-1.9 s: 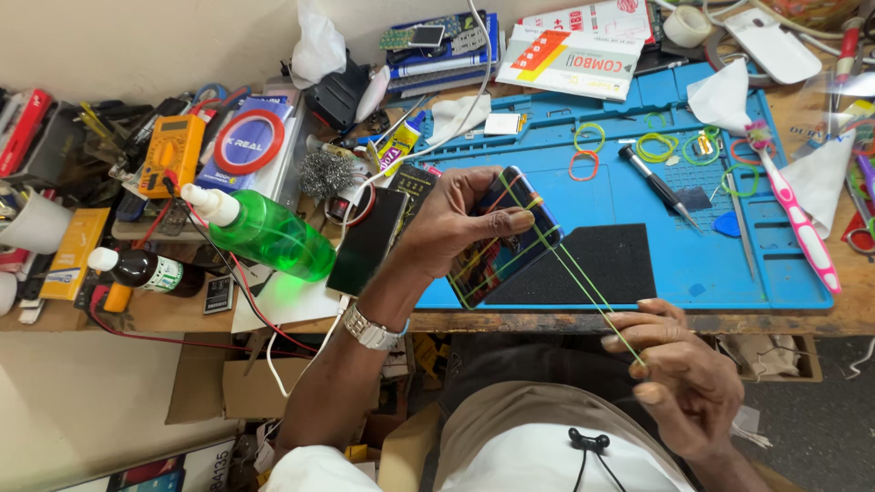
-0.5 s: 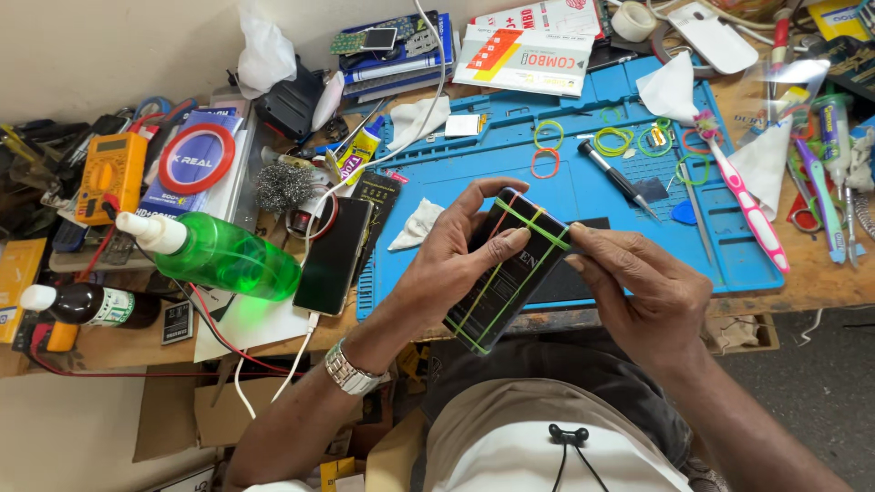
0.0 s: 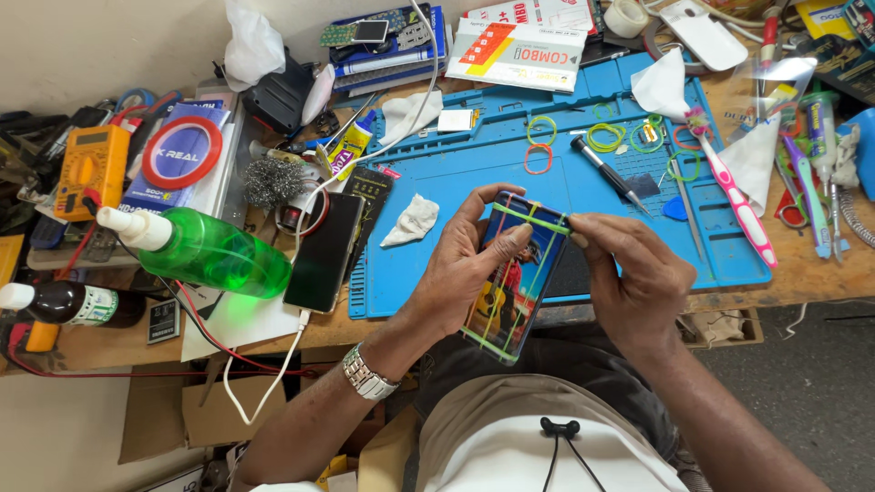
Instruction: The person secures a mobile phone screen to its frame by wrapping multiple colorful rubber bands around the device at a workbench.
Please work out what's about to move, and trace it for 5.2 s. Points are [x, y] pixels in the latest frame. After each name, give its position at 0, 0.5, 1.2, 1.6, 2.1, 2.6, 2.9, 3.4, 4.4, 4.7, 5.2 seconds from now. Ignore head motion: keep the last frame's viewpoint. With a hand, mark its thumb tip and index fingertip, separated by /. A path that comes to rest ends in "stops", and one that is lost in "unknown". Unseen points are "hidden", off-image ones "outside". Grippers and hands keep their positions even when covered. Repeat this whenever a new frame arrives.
smartphone with blue frame: [515, 277] [499, 247] [477, 243] [489, 238] [478, 251] [473, 251] [486, 265] [487, 266] [502, 282] stops
green rubber band: [530, 219] [520, 313] [492, 308] [486, 312] [468, 317] [465, 315] [458, 325] stops
green rubber band: [647, 135] [647, 135] [647, 135] [718, 138] [678, 146] [661, 134] [668, 144] [652, 154] [614, 177] [620, 179] [603, 168]
small gold phone component: [649, 133] [649, 133] [649, 133] hidden hidden hidden [638, 163] hidden hidden hidden [593, 174]
left hand: [527, 230]/[526, 195] [472, 239]/[487, 216] [452, 246]/[460, 206] [468, 232]/[479, 205] [458, 241]/[470, 216] [455, 242]/[465, 219] [467, 248]/[484, 232] [468, 251]/[483, 237] [581, 199]/[576, 174] [609, 186]/[601, 179] [597, 176]/[596, 175]
right hand: [579, 231]/[578, 211] [604, 215]/[588, 205] [681, 126]/[679, 125] [731, 105]/[722, 113] [663, 142]/[662, 145] [664, 131]/[660, 142] [673, 136]/[672, 127] [637, 164]/[634, 155] [640, 152]/[632, 154] [627, 158]/[620, 159] [615, 168]/[605, 161]

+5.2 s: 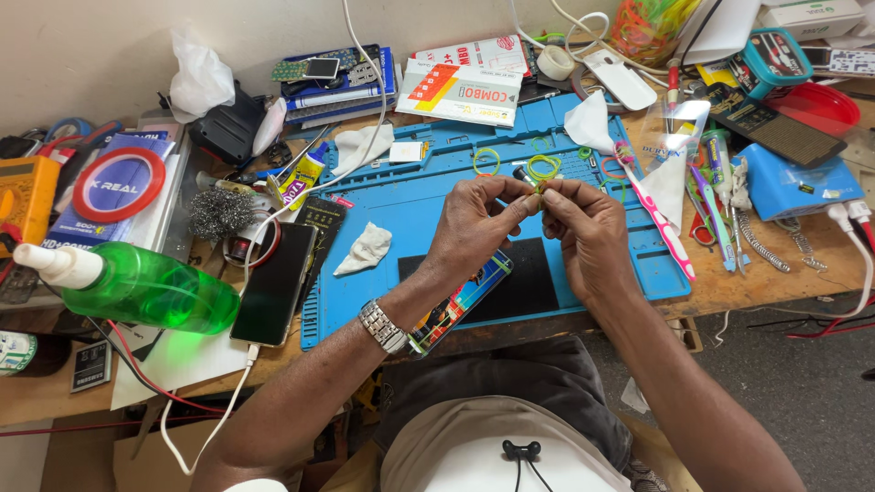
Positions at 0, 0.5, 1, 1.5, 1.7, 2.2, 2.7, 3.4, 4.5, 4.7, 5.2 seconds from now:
smartphone with blue frame: [459, 301] [459, 301] [459, 301] [460, 287] [479, 296] [476, 272] [473, 269] [449, 278] [440, 281] [432, 278] [377, 255]
green rubber band: [417, 344] [417, 344] [417, 344] [419, 347] hidden hidden hidden [405, 336] [401, 342] [396, 340] [360, 325]
green rubber band: [539, 194] [535, 196] [567, 205] [577, 225] [587, 215] [518, 257] [516, 251] [469, 256] [456, 267] [474, 282] [530, 288]
small gold phone component: [533, 200] [529, 189] [477, 214] [462, 223] stops
left hand: [538, 202]/[539, 201] [529, 199]/[530, 205] [476, 214]/[470, 213] [481, 314]/[442, 262] [485, 295]/[473, 268] [464, 273]/[472, 254] [450, 271]/[480, 243] [436, 257]/[447, 233] [453, 270]/[456, 241] [452, 275]/[447, 251] [390, 253]/[389, 239]
right hand: [554, 195]/[545, 189] [543, 203]/[547, 203] [569, 191]/[564, 195] [598, 225]/[591, 226] [607, 225]/[603, 222] [532, 283]/[524, 272] [540, 262]/[534, 252] [493, 287]/[490, 279] [494, 283]/[485, 300] [509, 307]/[507, 305] [675, 337]/[673, 332]

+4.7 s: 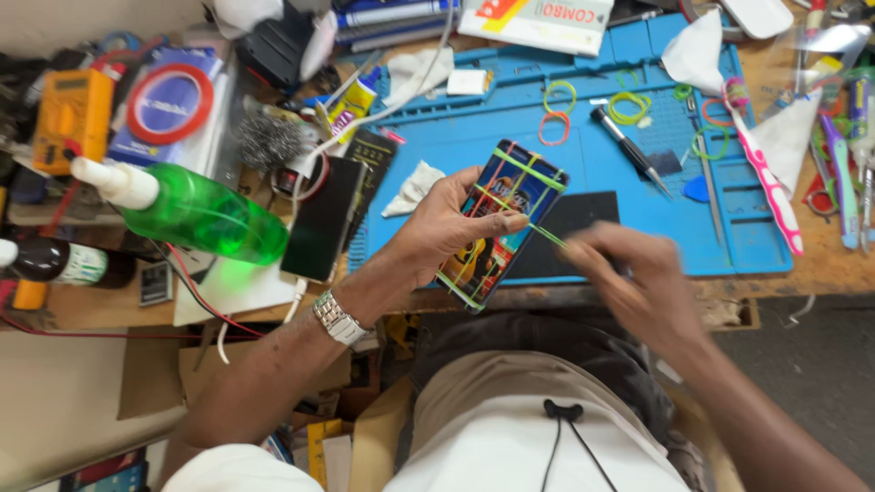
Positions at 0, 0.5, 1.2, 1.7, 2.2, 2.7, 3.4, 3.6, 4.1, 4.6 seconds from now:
smartphone with blue frame: [502, 225] [446, 198] [566, 245] [456, 205] [553, 302] [482, 237] [506, 246] [557, 304] [500, 266] [505, 251]
green rubber band: [458, 291] [426, 272] [420, 272] [416, 272] [418, 283] [420, 294] [475, 307] [462, 310] [434, 316] [449, 316]
green rubber band: [544, 232] [603, 242] [508, 287] [575, 299] [598, 334] [546, 296] [583, 312] [579, 333] [551, 308] [560, 298]
left hand: [523, 224]/[518, 196] [455, 194]/[454, 178] [563, 281]/[557, 237] [466, 214]/[467, 189] [528, 319]/[527, 283] [499, 261]/[507, 227] [521, 281]/[528, 227] [529, 314]/[531, 288] [512, 290]/[526, 241] [510, 272]/[519, 219]
right hand: [583, 263]/[580, 260] [778, 313]/[777, 307] [522, 415]/[495, 329] [646, 409]/[649, 388] [827, 300]/[638, 274] [582, 386]/[579, 345] [770, 334]/[686, 334] [818, 304]/[615, 282] [567, 391]/[576, 354] [618, 360]/[609, 349]

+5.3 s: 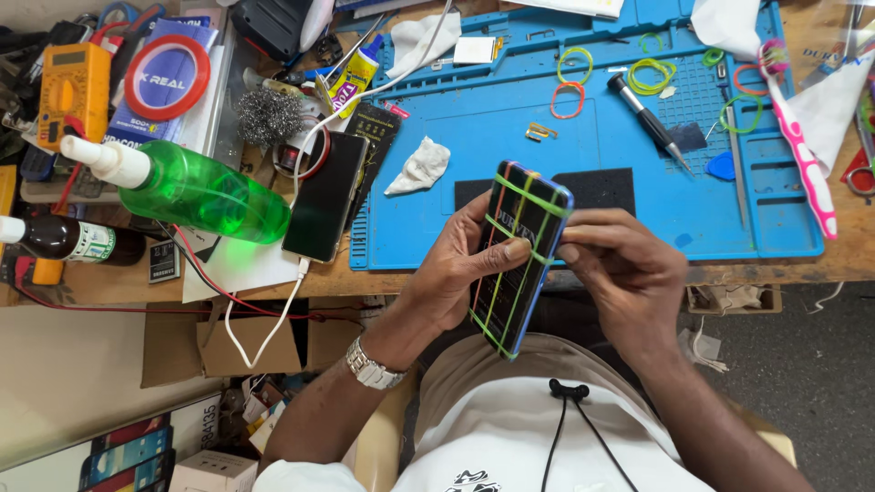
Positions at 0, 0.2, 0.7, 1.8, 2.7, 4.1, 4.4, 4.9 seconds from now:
smartphone with blue frame: [518, 257] [520, 259] [488, 233] [489, 186] [552, 204] [522, 206] [532, 200] [520, 82]
green rubber band: [492, 335] [502, 336] [494, 311] [547, 224] hidden [576, 180] [586, 181] [575, 18]
green rubber band: [522, 242] [520, 233] [480, 198] [462, 169] hidden [474, 245] [479, 240] [484, 140]
green rubber band: [741, 113] [741, 113] hidden hidden [566, 182] [560, 194] [550, 199] [601, 145]
left hand: [525, 248]/[536, 202] [525, 242]/[532, 199] [482, 216]/[478, 165] [447, 196]/[443, 206] [530, 225]/[530, 181] [510, 188]/[526, 151] [523, 189]/[528, 152] [547, 63]/[547, 50]
right hand: [564, 254]/[563, 240] [587, 256]/[590, 244] [716, 142]/[725, 111] [761, 76]/[769, 53] [595, 219]/[588, 185] [604, 251]/[613, 248] [571, 228]/[567, 228] [640, 230]/[653, 210]

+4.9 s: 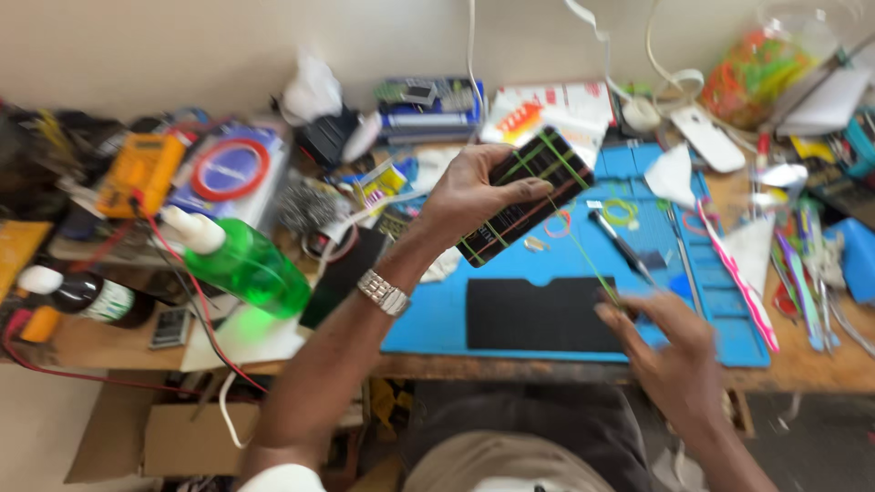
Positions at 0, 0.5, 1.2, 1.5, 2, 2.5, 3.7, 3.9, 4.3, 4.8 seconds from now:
smartphone with blue frame: [525, 195] [514, 178] [546, 226] [520, 198] [595, 281] [534, 226] [585, 269] [563, 246] [578, 260] [584, 266]
green rubber band: [566, 160] [578, 180] [594, 210] [561, 166] [573, 190] [585, 215] [605, 215] [608, 215] [613, 208] [615, 212]
green rubber band: [495, 234] [499, 243] [506, 256] [489, 234] [492, 244] [495, 254] [525, 277] [529, 281] [555, 292] [567, 298]
green rubber band: [580, 249] [634, 269] [587, 258] [598, 294] [610, 300] [584, 278] [584, 265] [579, 231] [592, 232] [598, 236]
left hand: [547, 186]/[545, 177] [527, 183]/[525, 160] [572, 233]/[563, 217] [537, 201]/[544, 182] [581, 287]/[584, 262] [558, 237]/[560, 216] [582, 279]/[579, 248] [583, 241]/[586, 206] [585, 240]/[585, 209] [575, 239]/[562, 216]
right hand: [612, 320]/[621, 304] [857, 392]/[757, 334] [585, 349]/[589, 289] [625, 408]/[636, 376] [837, 316]/[658, 280] [614, 333]/[595, 320] [593, 320]/[591, 292] [642, 282]/[642, 268] [630, 264]/[643, 255] [626, 255]/[659, 217]

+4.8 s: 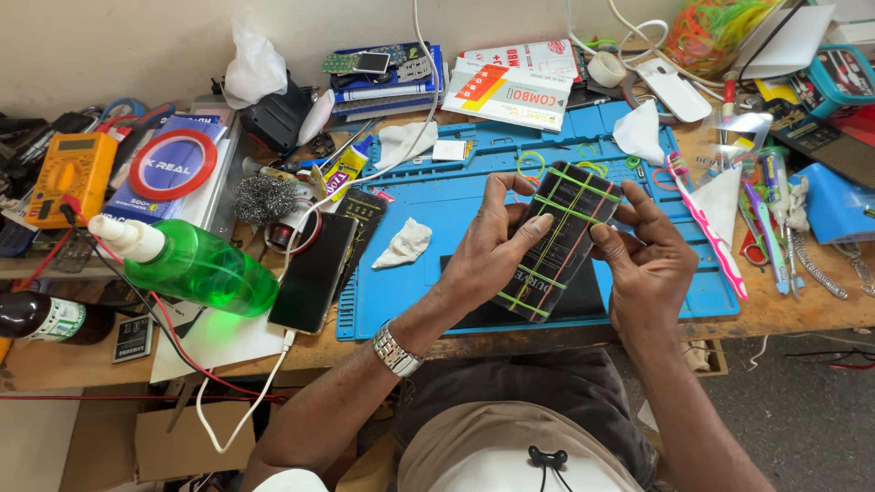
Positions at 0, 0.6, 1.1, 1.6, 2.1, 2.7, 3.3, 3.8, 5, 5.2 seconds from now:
smartphone with blue frame: [556, 242] [558, 262] [528, 255] [531, 256] [489, 231] [492, 245] [497, 243] [523, 240] stops
green rubber band: [582, 184] [566, 195] [538, 188] [542, 188] [534, 193] [543, 221] [543, 214] [567, 239] [559, 242] [560, 245]
green rubber band: [541, 276] [554, 296] [529, 285] [530, 284] [468, 259] [470, 266] [476, 264] hidden hidden hidden
green rubber band: [567, 210] [560, 222] [535, 213] [538, 215] [511, 210] [521, 231] [522, 224] [541, 241] [535, 244] [536, 246]
yellow-green rubber band: [592, 169] [592, 169] [592, 169] [592, 169] [594, 172] [628, 160] [637, 160] [631, 141] [512, 211] [511, 216]
yellow-green rubber band: [591, 171] [591, 171] [591, 171] [591, 171] [589, 173] [626, 168] [589, 179] [589, 179] hidden hidden
left hand: [545, 216]/[530, 194] [526, 222]/[534, 179] [527, 228]/[505, 175] [528, 228]/[512, 174] [502, 220]/[502, 164] [497, 242]/[506, 198] [502, 236]/[501, 196] [509, 245]/[512, 208] stops
right hand: [597, 227]/[626, 186] [594, 231]/[603, 188] [585, 229]/[603, 200] [576, 235]/[585, 212] [607, 175]/[616, 167] [631, 156]/[629, 147] [641, 158]/[637, 143] [642, 142]/[643, 125] [531, 216]/[523, 200] [542, 225]/[533, 210]

